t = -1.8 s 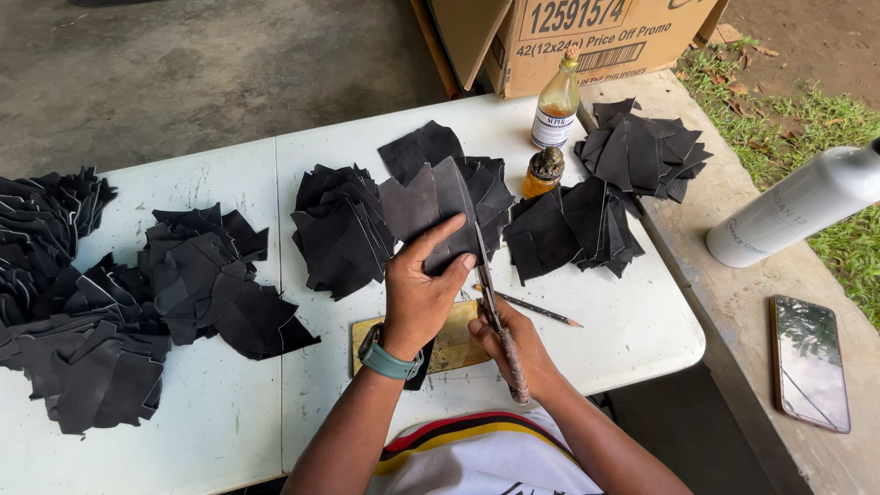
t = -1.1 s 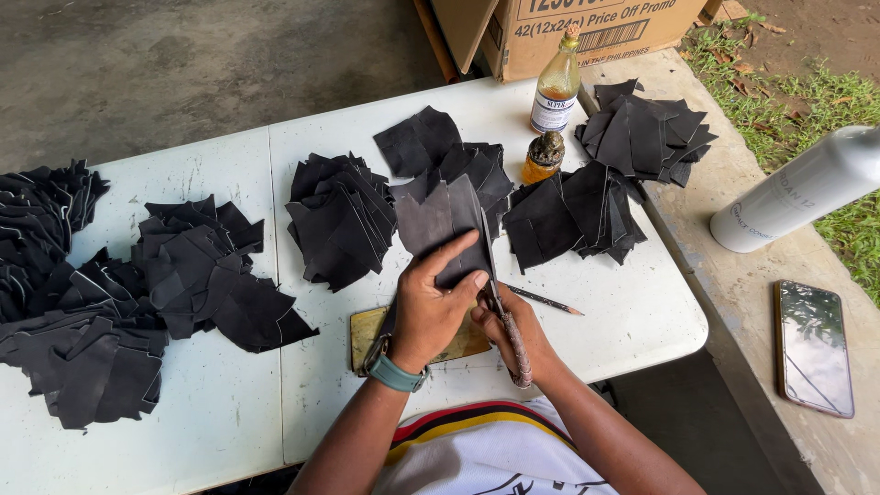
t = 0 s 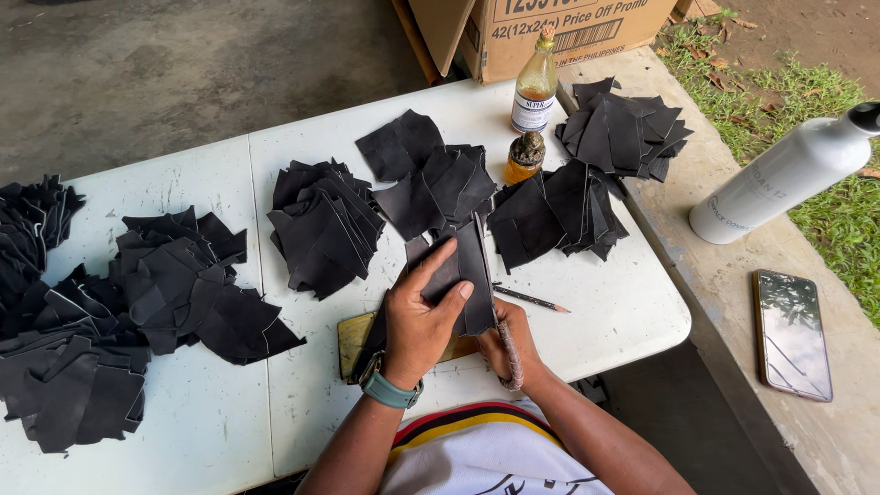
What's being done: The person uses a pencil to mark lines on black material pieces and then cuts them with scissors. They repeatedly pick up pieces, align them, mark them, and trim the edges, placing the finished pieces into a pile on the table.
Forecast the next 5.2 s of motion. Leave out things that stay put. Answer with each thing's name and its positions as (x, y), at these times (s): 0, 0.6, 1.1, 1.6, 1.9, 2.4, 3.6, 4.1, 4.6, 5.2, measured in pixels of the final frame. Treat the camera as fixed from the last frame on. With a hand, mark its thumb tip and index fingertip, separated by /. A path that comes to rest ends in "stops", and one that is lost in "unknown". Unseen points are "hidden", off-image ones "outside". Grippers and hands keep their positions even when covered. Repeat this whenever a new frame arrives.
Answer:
large scissors with wrapped handles: (495, 311) (574, 290) (564, 295) (583, 300) (583, 300) (583, 300) (583, 300) (583, 300) (573, 307) (582, 304)
black leather piece: (454, 275) (458, 324) (464, 326) (483, 313) (481, 290) (487, 286) (526, 217) (525, 224) stops
black leather piece: (373, 344) (373, 344) (390, 332) (401, 334) (452, 290) (468, 273) (522, 220) hidden hidden hidden
black pencil: (524, 297) (524, 297) (524, 297) (524, 297) (524, 297) (524, 297) (524, 297) (524, 297) (524, 297) (507, 312)
left hand: (468, 285)/(452, 238) (444, 319)/(457, 309) (385, 314)/(360, 291) (394, 329)/(367, 293) (444, 295)/(438, 281) (464, 285)/(453, 288) (451, 257)/(445, 260) (458, 273)/(456, 272) (509, 373)/(510, 346) (425, 303)/(403, 272)
right hand: (473, 324)/(469, 327) (568, 322)/(585, 289) (564, 318)/(577, 289) (481, 338)/(473, 292) (504, 296)/(483, 258) (493, 299)/(484, 280) (540, 223)/(539, 220) (551, 289)/(550, 270) (586, 359)/(581, 318) (542, 344)/(532, 320)

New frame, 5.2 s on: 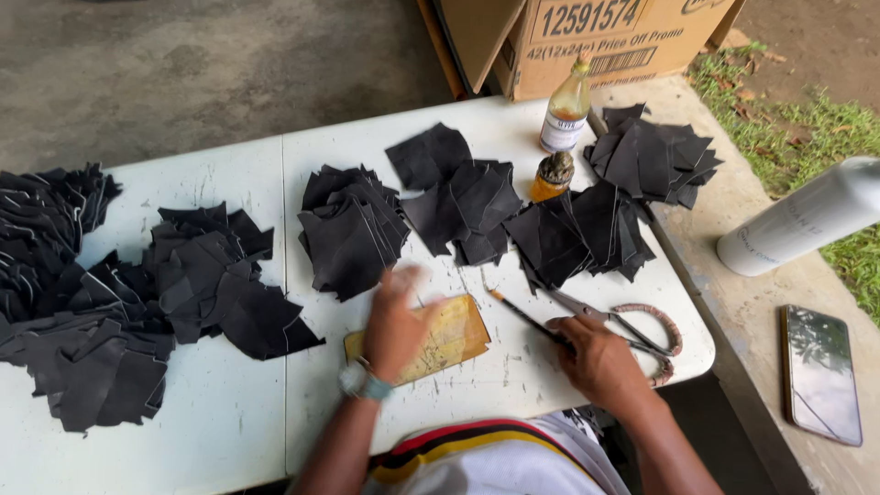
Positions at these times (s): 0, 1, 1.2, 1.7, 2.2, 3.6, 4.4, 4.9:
large scissors with wrapped handles: (602, 319) (602, 319) (602, 319) (602, 319) (602, 319) (602, 319) (611, 315) (688, 338)
black leather piece: (346, 250) (400, 316) (404, 320) (390, 325) (369, 314) (384, 332) (361, 368) (361, 368)
black leather piece: (432, 217) (426, 208) (427, 209) (434, 219) (444, 322) (437, 325) (459, 334) (456, 285)
black pencil: (531, 319) (554, 324) stops
left hand: (444, 304)/(425, 272) (378, 305)/(361, 280) (386, 317)/(368, 285) (381, 292)/(361, 266) (433, 315)/(424, 287) (391, 330)/(356, 269) (434, 312)/(477, 294) (441, 282)/(435, 266)
right hand: (560, 353)/(551, 329) (459, 224)/(462, 187) (457, 232)/(462, 193) (466, 258)/(467, 215) (514, 330)/(513, 293) (446, 351)/(434, 318) (664, 352)/(649, 310) (663, 342)/(677, 336)

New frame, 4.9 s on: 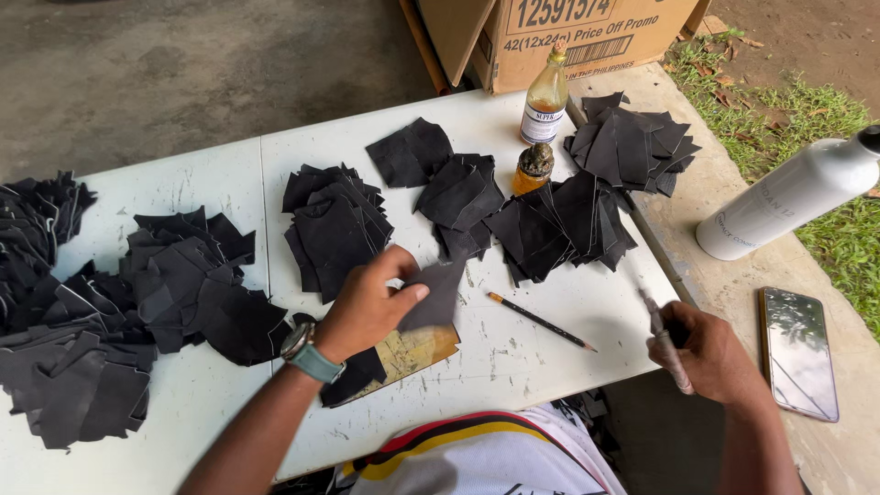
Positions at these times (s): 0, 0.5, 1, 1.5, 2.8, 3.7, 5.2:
large scissors with wrapped handles: (663, 337) (535, 275) (475, 320) (478, 319) (483, 326) (574, 310) (591, 314)
black leather piece: (432, 294) (435, 282) (392, 222) (405, 225) (433, 278) (397, 346) (443, 327)
left hand: (419, 291)/(412, 275) (450, 307)/(448, 269) (411, 246)/(396, 211) (433, 252)/(419, 214) (457, 305)/(448, 264) (382, 352)/(404, 337) (431, 307)/(430, 295)
right hand: (640, 342)/(653, 335) (474, 307)/(494, 297) (453, 349)/(472, 346) (453, 333)/(467, 349) (459, 334)/(466, 351) (558, 328)/(576, 311) (477, 370)/(481, 321)

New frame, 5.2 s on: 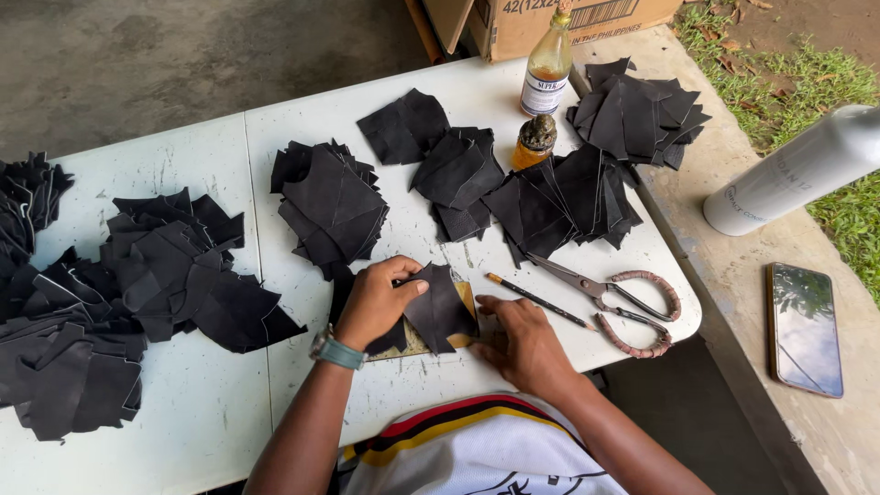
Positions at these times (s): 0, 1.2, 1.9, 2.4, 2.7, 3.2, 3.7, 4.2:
black leather piece: (369, 313) (378, 323) (361, 315) (379, 328) (382, 326) (378, 330) (382, 327) (382, 324)
left hand: (426, 288)/(424, 275) (399, 273)/(392, 258) (325, 296)/(304, 261) (346, 306)/(336, 279) (342, 298)/(336, 274) (324, 307)/(328, 286) (325, 301)/(331, 273) (341, 297)/(337, 270)
right hand: (476, 352)/(478, 302) (437, 335)/(431, 294) stops

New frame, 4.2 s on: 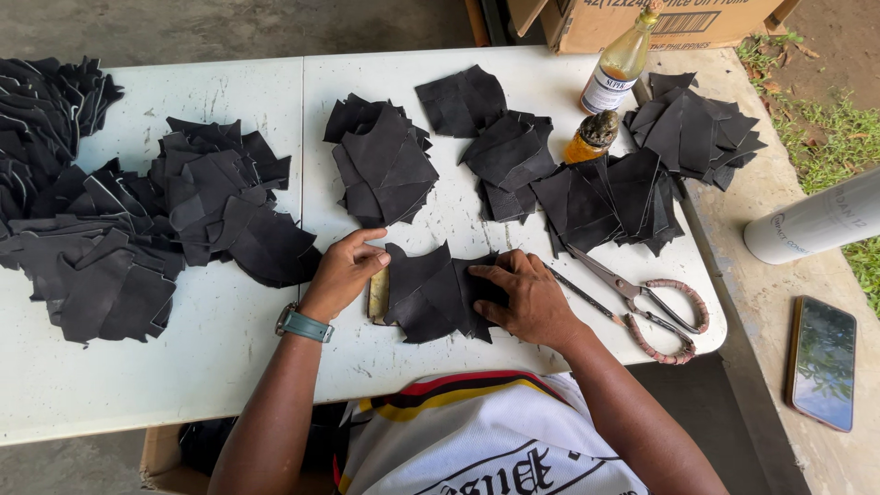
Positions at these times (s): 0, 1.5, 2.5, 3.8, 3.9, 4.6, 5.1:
black leather piece: (422, 293) (436, 297) (498, 314) (577, 215) (579, 214) (584, 207) hidden
black leather piece: (477, 293) (481, 293) (506, 314) (579, 213) (582, 213) (577, 204) (577, 204)
black pencil: (579, 292) (579, 292) (579, 292) (579, 292) (579, 292) (601, 279) (600, 292)
left hand: (388, 259)/(386, 233) (427, 275)/(420, 238) (522, 282)/(519, 261) (561, 207)/(551, 192) (566, 205)/(554, 190) (460, 302)/(449, 254) (457, 323)/(443, 272)
right hand: (479, 309)/(474, 270) (479, 311)/(474, 271) (516, 319)/(516, 286) (609, 329)/(607, 314) (605, 331)/(604, 318) (578, 291)/(581, 269) (513, 163)/(537, 145)

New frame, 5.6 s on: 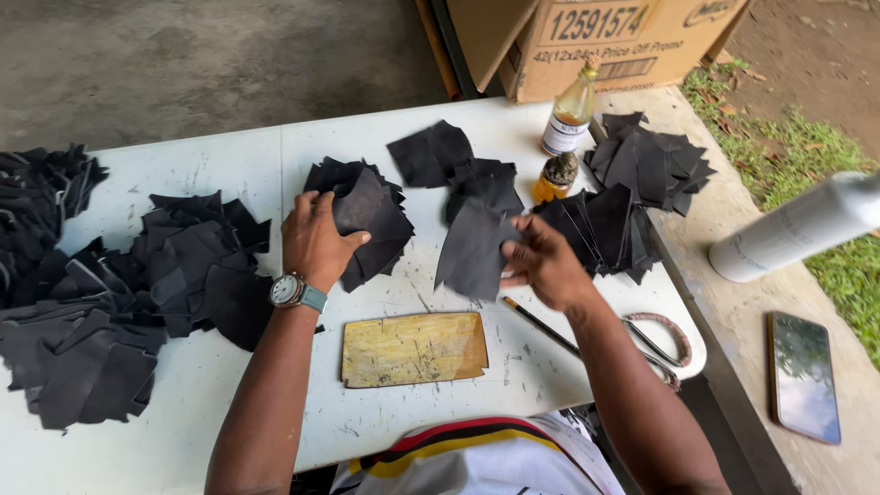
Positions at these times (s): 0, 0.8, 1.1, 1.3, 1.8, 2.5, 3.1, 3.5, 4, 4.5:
black leather piece: (473, 250) (465, 345) (450, 335) (449, 338) (458, 334) (454, 331) (460, 330) (464, 322) (466, 319) (451, 319)
black leather piece: (364, 209) (382, 339) (378, 336) (375, 333) (397, 339) (389, 341) (399, 336) (408, 333) (411, 331) (395, 338)
left hand: (362, 236)/(325, 194) (372, 300)/(367, 288) (388, 371)/(367, 297) (393, 402)/(371, 310) (417, 399)/(386, 322) (400, 345)/(369, 289) (425, 350)/(381, 289) (435, 345)/(384, 286) (436, 342)/(386, 283) (381, 313)/(376, 305)
right hand: (506, 244)/(502, 231) (485, 324)/(479, 312) (469, 308)/(476, 302) (471, 309)/(474, 300) (481, 307)/(481, 296) (499, 348)/(499, 311) (492, 367)/(492, 312) (500, 361)/(493, 309) (498, 357)/(494, 303) (459, 355)/(452, 305)

